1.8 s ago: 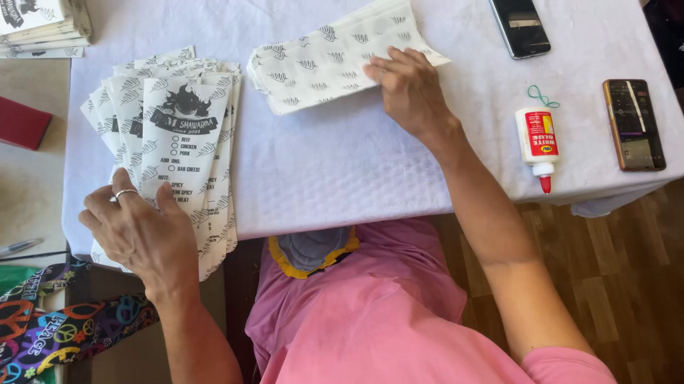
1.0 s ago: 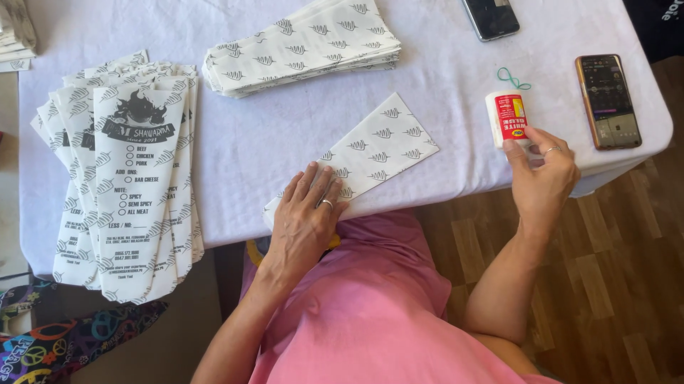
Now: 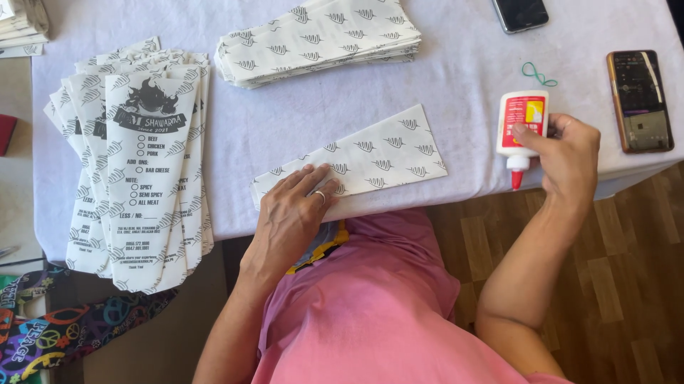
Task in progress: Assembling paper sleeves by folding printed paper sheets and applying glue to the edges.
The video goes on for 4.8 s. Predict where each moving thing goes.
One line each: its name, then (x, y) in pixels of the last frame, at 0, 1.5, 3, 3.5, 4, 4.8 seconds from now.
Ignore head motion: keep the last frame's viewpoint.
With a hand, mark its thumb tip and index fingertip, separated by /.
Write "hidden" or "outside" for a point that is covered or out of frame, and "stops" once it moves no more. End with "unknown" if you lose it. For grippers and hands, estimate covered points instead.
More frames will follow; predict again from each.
white glue bottle with red cap: (522, 130) (445, 169) (517, 130) stops
left hand: (334, 196)/(336, 183) (316, 163)/(312, 166) (349, 221)/(348, 179) (351, 226)/(352, 181) (342, 221)/(353, 181) (402, 206)/(372, 141)
right hand: (513, 129)/(527, 124) (432, 181)/(467, 161) (447, 155)/(441, 142) (428, 184)/(441, 143) (373, 167)/(381, 121) (370, 181)/(386, 114)

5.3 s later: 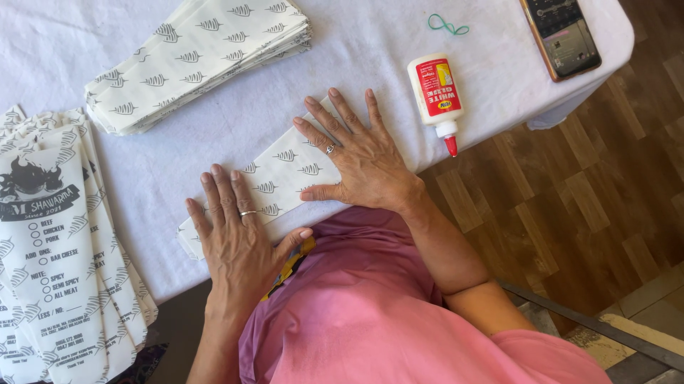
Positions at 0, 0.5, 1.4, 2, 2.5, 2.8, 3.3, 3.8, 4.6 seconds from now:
printed paper sleeve: (282, 179) (283, 177) (285, 175) (282, 176) (286, 172) (283, 182) (55, 222) (52, 260) (52, 260)
printed paper sleeve: (200, 60) (200, 60) (200, 60) (200, 60) (200, 60) (200, 60) (199, 54) (279, 161) (286, 164)
left hand: (311, 230)/(234, 172) (313, 230)/(236, 174) (321, 235)/(265, 179) (285, 247)/(190, 205) (305, 236)/(280, 197) (296, 234)/(279, 203) (29, 282)/outside (112, 248)/(92, 240) (275, 206)/(267, 189)
right hand: (301, 198)/(296, 118) (302, 197)/(298, 119) (301, 196)/(299, 115) (302, 197)/(300, 115) (317, 171)/(319, 102) (366, 127)/(332, 101) (262, 65)/(234, 32) (330, 156)/(304, 159) (423, 100)/(436, 83)

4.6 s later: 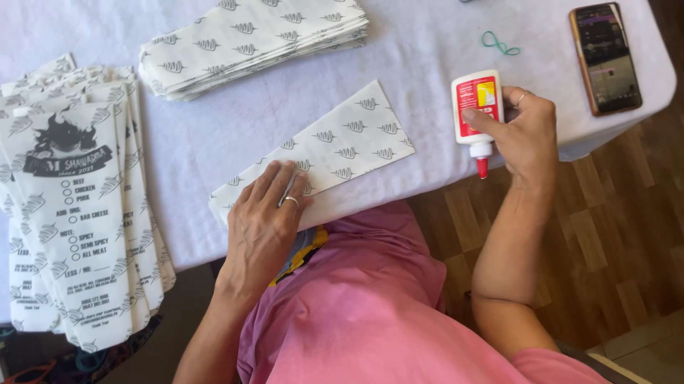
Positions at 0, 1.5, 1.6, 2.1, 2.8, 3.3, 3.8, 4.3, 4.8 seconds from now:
white glue bottle with red cap: (478, 114) (421, 148) (390, 158) (283, 197) (467, 107) (472, 111) stops
printed paper sleeve: (321, 155) (317, 159) (315, 156) (319, 147) (316, 155) (319, 155) (319, 161) (322, 153) (131, 184)
left hand: (306, 194)/(302, 176) (278, 161)/(276, 165) (275, 158)/(273, 162) (271, 153)/(271, 158) (305, 220)/(309, 186) (307, 222)/(313, 187) (263, 254)/(253, 213) (326, 226)/(318, 187) (110, 235)/(62, 225)
right hand: (463, 113)/(478, 99) (415, 158)/(450, 138) (386, 169)/(418, 146) (282, 210)/(303, 180) (480, 99)/(490, 69) (346, 215)/(342, 166) (389, 195)/(400, 145) (395, 186)/(418, 135) (349, 62)/(340, 31)

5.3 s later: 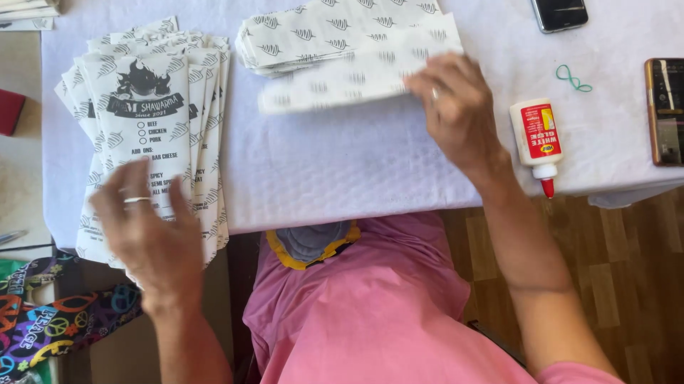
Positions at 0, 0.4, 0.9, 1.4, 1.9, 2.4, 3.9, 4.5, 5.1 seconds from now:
white glue bottle with red cap: (537, 138) (537, 138) (567, 137) (491, 150) (536, 147) (401, 168) (545, 130) stops
printed paper sleeve: (363, 73) (380, 144) (377, 145) (385, 147) (384, 148) (378, 139) (378, 143) stops
left hand: (172, 170)/(145, 158) (362, 186)/(360, 160) (358, 181)/(359, 164) (339, 154)/(338, 158) (340, 147)/(329, 154) (332, 136)/(333, 141) (360, 180)/(365, 179) (357, 181)/(368, 177) (295, 231)/(290, 200)
right hand: (412, 79)/(411, 80) (498, 134)/(514, 122) (557, 141)/(586, 119) (482, 160)/(524, 144) (530, 152)/(569, 151) (398, 179)/(432, 158) (432, 161)/(431, 163) (428, 160)/(424, 157) (441, 191)/(450, 149)

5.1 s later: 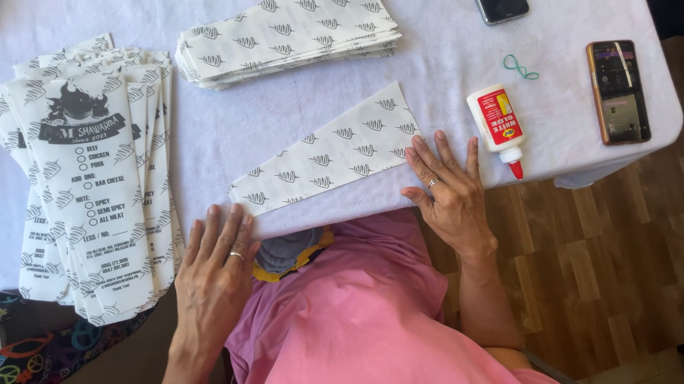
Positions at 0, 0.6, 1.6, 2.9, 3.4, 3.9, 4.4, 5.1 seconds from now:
white glue bottle with red cap: (497, 124) (497, 124) (497, 124) (497, 124) (482, 129) (495, 131) (469, 125) (469, 125)
printed paper sleeve: (331, 153) (332, 152) (112, 157) (76, 197) stops
printed paper sleeve: (289, 32) (289, 32) (281, 32) (338, 140) (344, 136) (357, 144) stops
left hand: (257, 247)/(249, 216) (333, 221)/(328, 182) (81, 208)/(73, 218) (316, 186)/(307, 160) (313, 179)/(313, 168) (300, 155)/(284, 175) (292, 158)/(289, 157) (291, 158)/(289, 159)
right hand: (401, 192)/(407, 149) (403, 165)/(422, 128) (351, 47)/(329, 36) (490, 126)/(516, 95) (469, 130)/(497, 116) (492, 133)/(511, 116) (575, 83)/(599, 69) (560, 82)/(604, 56)

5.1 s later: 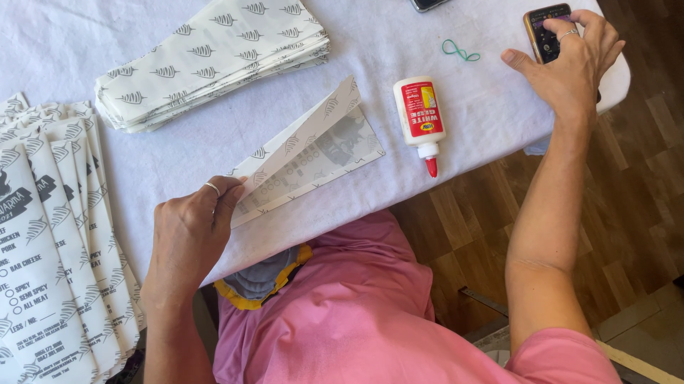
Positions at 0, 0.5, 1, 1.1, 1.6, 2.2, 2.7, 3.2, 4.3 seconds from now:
white glue bottle with red cap: (420, 116) (420, 116) (420, 116) (420, 116) (420, 116) (421, 118) (419, 135) (439, 131) (356, 146)
printed paper sleeve: (302, 160) (304, 159) (307, 157) (306, 157) (306, 156) (301, 157) (291, 165) (291, 164) (270, 174)
left hand: (234, 190)/(234, 190) (236, 191)/(235, 191) (236, 190)/(236, 189) (237, 191)/(237, 189) (236, 190)/(236, 188) (231, 186)/(228, 192) (230, 182)/(225, 195) (227, 182)/(225, 193) (245, 206)/(238, 198)
right hand: (502, 58)/(540, 24) (526, 85)/(594, 56) (523, 95)/(572, 77) (523, 95)/(570, 78) (523, 93)/(573, 73) (413, 115)/(421, 82) (412, 148)/(445, 121) (427, 140)/(466, 125) (347, 164)/(371, 137)

